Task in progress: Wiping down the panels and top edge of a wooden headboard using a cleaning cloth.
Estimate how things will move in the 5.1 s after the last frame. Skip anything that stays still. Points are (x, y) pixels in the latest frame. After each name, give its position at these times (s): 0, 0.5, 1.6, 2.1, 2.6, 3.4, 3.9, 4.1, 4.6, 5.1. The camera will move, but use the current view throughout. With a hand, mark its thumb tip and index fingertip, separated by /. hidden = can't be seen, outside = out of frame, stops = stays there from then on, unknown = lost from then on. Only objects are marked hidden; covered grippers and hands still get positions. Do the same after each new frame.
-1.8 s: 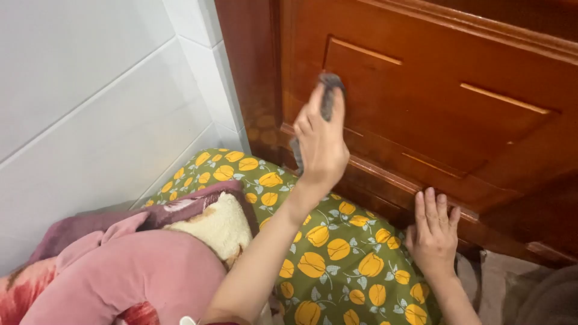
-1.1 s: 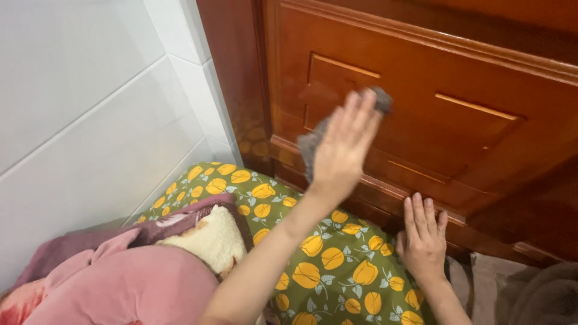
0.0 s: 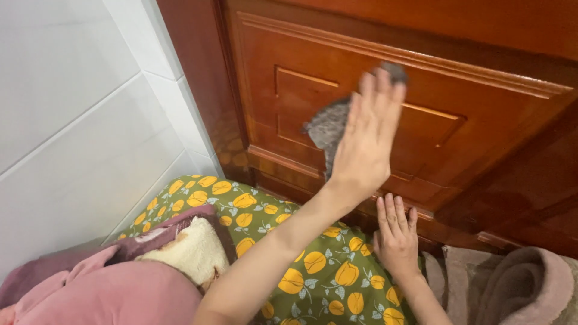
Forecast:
gray cleaning cloth: (345, 119) (342, 118) (289, 91) (264, 133) (252, 115) (285, 156) (287, 168) (280, 166) (296, 170) (253, 127)
left hand: (367, 140)/(398, 86) (373, 131)/(398, 93) (305, 103)/(321, 51) (282, 149)/(276, 109) (263, 131)/(268, 96) (297, 174)/(300, 136) (299, 176)/(319, 158) (291, 168)/(308, 155) (303, 184)/(320, 164) (256, 134)/(265, 103)

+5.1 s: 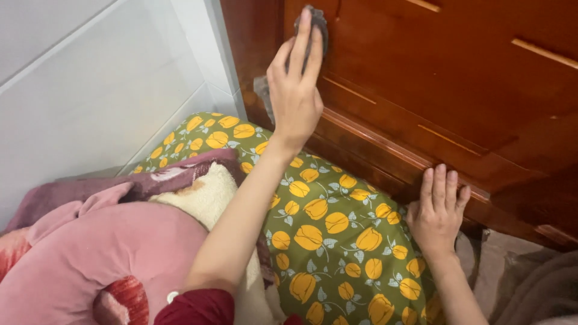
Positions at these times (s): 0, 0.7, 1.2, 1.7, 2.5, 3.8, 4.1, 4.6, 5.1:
gray cleaning cloth: (294, 61) (283, 88) (278, 79) (274, 116) (267, 109) (262, 116) (266, 118) (286, 127) (310, 139)
left hand: (296, 71)/(316, 28) (289, 104)/(295, 68) (281, 85)/(292, 52) (293, 111)/(288, 87) (276, 111)/(297, 90) (273, 117)/(284, 92) (278, 123)/(289, 95) (300, 129)/(315, 105) (327, 146)/(349, 122)

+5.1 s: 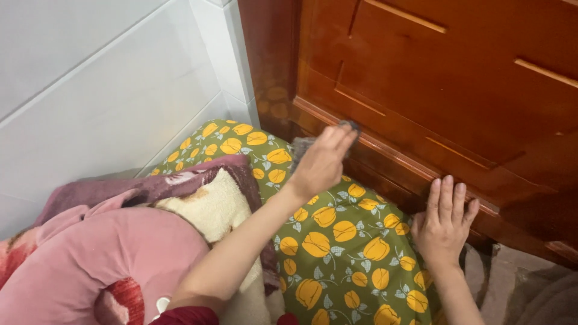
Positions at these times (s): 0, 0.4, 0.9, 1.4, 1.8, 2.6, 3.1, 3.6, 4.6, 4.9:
gray cleaning cloth: (320, 147) (346, 141) (316, 172) (263, 115) (272, 117) (265, 113) (288, 120) (287, 118) (292, 115) (287, 120)
left hand: (336, 154)/(358, 131) (341, 144)/(368, 105) (331, 152)/(335, 139) (297, 102)/(302, 101) (299, 106)/(304, 101) (290, 108)/(296, 100) (314, 118)/(315, 107) (307, 109)/(307, 101) (304, 106)/(304, 102) (308, 105)/(309, 102)
right hand: (431, 213)/(438, 181) (410, 206)/(432, 180) (353, 190)/(357, 154) (338, 225)/(333, 203) stops

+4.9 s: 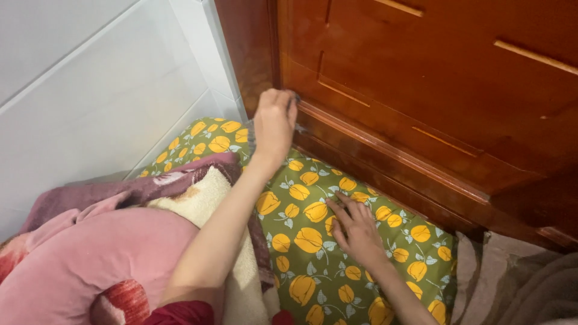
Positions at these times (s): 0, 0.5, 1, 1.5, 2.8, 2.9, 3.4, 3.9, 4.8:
gray cleaning cloth: (273, 117) (266, 121) (290, 139) (317, 157) (298, 119) (295, 118) (280, 123) (299, 138) (294, 138)
left hand: (293, 101)/(295, 98) (291, 107)/(296, 95) (321, 109)/(325, 122) (324, 117)/(338, 109) (292, 98)/(293, 87) (297, 99)/(292, 91) (292, 105)/(298, 96) (317, 122)/(324, 113) (321, 124)/(325, 112)

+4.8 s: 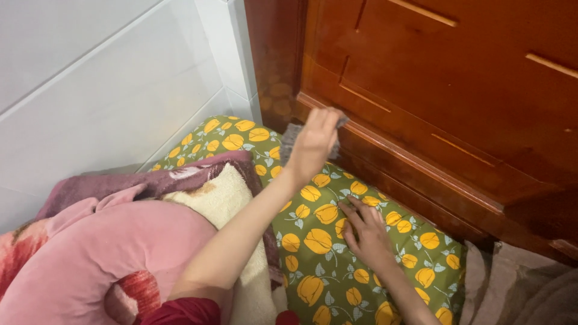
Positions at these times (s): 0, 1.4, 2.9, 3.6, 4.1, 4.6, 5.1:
gray cleaning cloth: (309, 139) (336, 137) (342, 154) (363, 166) (365, 170) (340, 149) (365, 172)
left hand: (336, 126)/(342, 115) (326, 144)/(346, 120) (321, 139)/(336, 130) (321, 142)/(334, 136) (321, 144)/(334, 142) (320, 151)/(330, 146) (317, 162)/(330, 152)
right hand: (345, 224)/(340, 202) (336, 156)/(345, 116) (358, 151)/(358, 128) (383, 167)/(381, 141) (385, 169)/(386, 145) (355, 156)/(353, 126) (386, 177)/(385, 147)

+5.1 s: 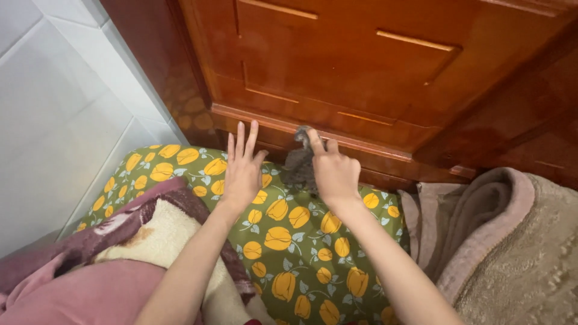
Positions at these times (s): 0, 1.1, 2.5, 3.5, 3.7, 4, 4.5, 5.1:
gray cleaning cloth: (303, 161) (293, 147) (340, 192) (374, 170) (368, 169) (345, 164) (359, 169) (397, 177)
left hand: (257, 166)/(266, 152) (270, 164)/(277, 163) stops
right hand: (322, 160)/(312, 133) (299, 156)/(293, 130) (382, 152)/(359, 145) (381, 151)/(379, 148) (369, 151)/(368, 146) (342, 145)/(341, 141) (351, 146)/(350, 142) (401, 158)/(401, 154)

